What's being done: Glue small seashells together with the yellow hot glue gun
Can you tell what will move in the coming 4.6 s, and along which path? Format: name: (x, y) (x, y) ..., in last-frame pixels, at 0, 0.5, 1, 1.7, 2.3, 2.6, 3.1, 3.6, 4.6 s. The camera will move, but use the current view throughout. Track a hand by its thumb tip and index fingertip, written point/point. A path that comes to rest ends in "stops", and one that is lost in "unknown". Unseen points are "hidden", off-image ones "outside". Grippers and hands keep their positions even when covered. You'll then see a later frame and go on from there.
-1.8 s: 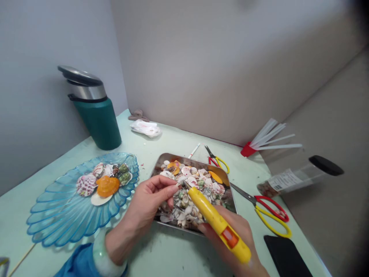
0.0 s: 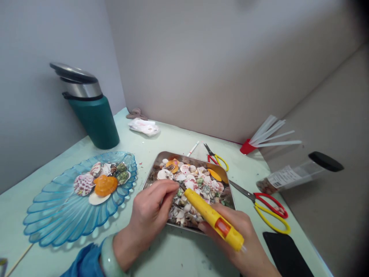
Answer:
left hand: (171, 193)/(181, 189) (177, 187)/(176, 187) (177, 181)/(174, 184) (175, 180)/(173, 184) (176, 181)/(173, 185) (176, 181)/(173, 185) (176, 182)/(173, 184) (178, 183)/(174, 185) (179, 184)/(176, 185)
right hand: (202, 222)/(208, 227) (203, 220)/(209, 225) (202, 222)/(203, 218) stops

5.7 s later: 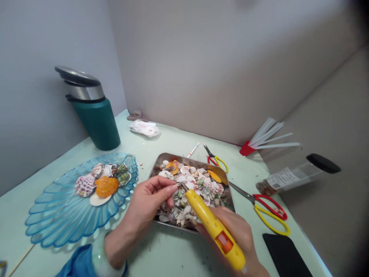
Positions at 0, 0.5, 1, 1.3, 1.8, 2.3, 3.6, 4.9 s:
yellow hot glue gun: (213, 225) (211, 224) (212, 225) (211, 224) (211, 225) (210, 225) (210, 226) (211, 210)
small pale seashell: (179, 185) (179, 185) (178, 185) (179, 185) (179, 185) (179, 185) (178, 185) (169, 177)
left hand: (178, 185)/(175, 187) (179, 185)/(176, 186) (178, 184)/(175, 186) (178, 184)/(176, 186) (179, 184)/(175, 186) (179, 184)/(175, 187) (178, 184)/(176, 187) (170, 180)/(168, 180)
right hand: (200, 225)/(200, 220) (200, 225)/(202, 220) (200, 225)/(201, 220) (200, 225)/(201, 220) (200, 225)/(201, 220) (200, 224)/(200, 219) (199, 226)/(199, 221) (210, 221)/(211, 203)

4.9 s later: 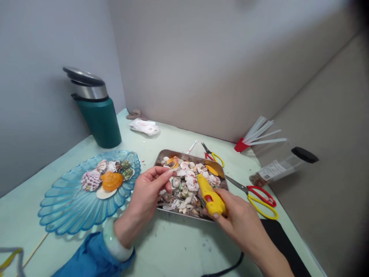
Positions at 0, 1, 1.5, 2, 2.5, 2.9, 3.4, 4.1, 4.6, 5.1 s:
yellow hot glue gun: (210, 197) (203, 193) stops
small pale seashell: (172, 169) (168, 166) (172, 168) (176, 171) (180, 175) (181, 175) (181, 177) (184, 174) (181, 172) (182, 177)
round white and grey-green seashell: hidden hidden (178, 183) (180, 182) (185, 179) (184, 180) (184, 180) (188, 175) (181, 178) (182, 182)
left hand: (173, 171)/(172, 172) (168, 168)/(167, 169) (170, 169)/(169, 170) (174, 173)/(171, 173) (179, 178)/(175, 179) (179, 177)/(176, 177) (180, 179)/(177, 178) (176, 174)/(174, 170) (185, 182)/(179, 174) (190, 184)/(183, 176)
right hand: (209, 208)/(210, 193) (179, 181)/(176, 177) (183, 180)/(174, 175) (179, 186)/(177, 180) (189, 183)/(188, 175) (190, 184)/(187, 175) (190, 184)/(185, 175) (188, 179)/(188, 170) (186, 178)/(183, 176) (193, 182)/(189, 181)

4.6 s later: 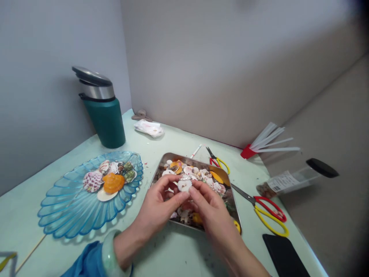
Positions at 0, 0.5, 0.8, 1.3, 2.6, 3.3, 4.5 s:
small pale seashell: (185, 179) (186, 184) (184, 185) (184, 187) (185, 185) (187, 187) (188, 185)
left hand: (188, 190)/(182, 180) (195, 194)/(187, 184) (190, 187)/(186, 185) (189, 188)/(186, 187) (192, 193)/(187, 184) (192, 197)/(190, 189) (192, 191)/(189, 183)
right hand: (190, 186)/(187, 183) (197, 190)/(193, 190) (195, 192)/(193, 194) (193, 194)/(192, 199) (196, 191)/(192, 190) (199, 189)/(193, 194) (198, 186)/(193, 186)

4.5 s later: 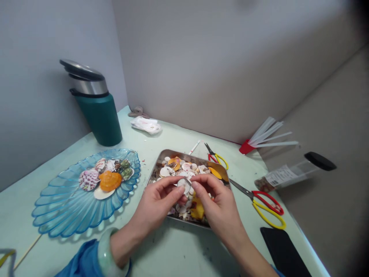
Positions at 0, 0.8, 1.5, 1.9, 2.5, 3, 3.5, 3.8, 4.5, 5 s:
small pale seashell: (186, 181) (184, 182) (185, 182) (185, 183) (180, 181) (179, 182) (180, 184) (177, 180) (182, 183) (182, 184)
left hand: (189, 187)/(186, 179) (189, 188)/(186, 180) (189, 191)/(185, 180) (189, 190)/(185, 180) (182, 184)/(184, 177) stops
right hand: (195, 182)/(191, 182) (198, 190)/(188, 187) (198, 188)/(190, 188) (197, 187)/(190, 187) (188, 190)/(187, 185) (190, 192)/(187, 189) (189, 192)/(187, 195) (187, 192)/(187, 186) (186, 193)/(180, 176) (187, 194)/(181, 177)

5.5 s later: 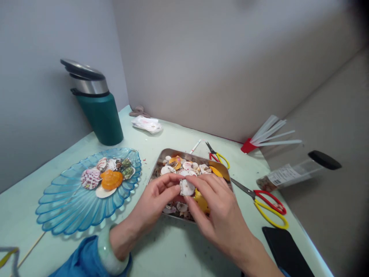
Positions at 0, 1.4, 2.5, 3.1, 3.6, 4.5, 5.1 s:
right hand: (190, 196)/(185, 180) (185, 197)/(185, 185) (186, 196)/(186, 184) (189, 193)/(187, 179) (197, 187)/(188, 182) (193, 187)/(193, 193) (190, 186)/(196, 200)

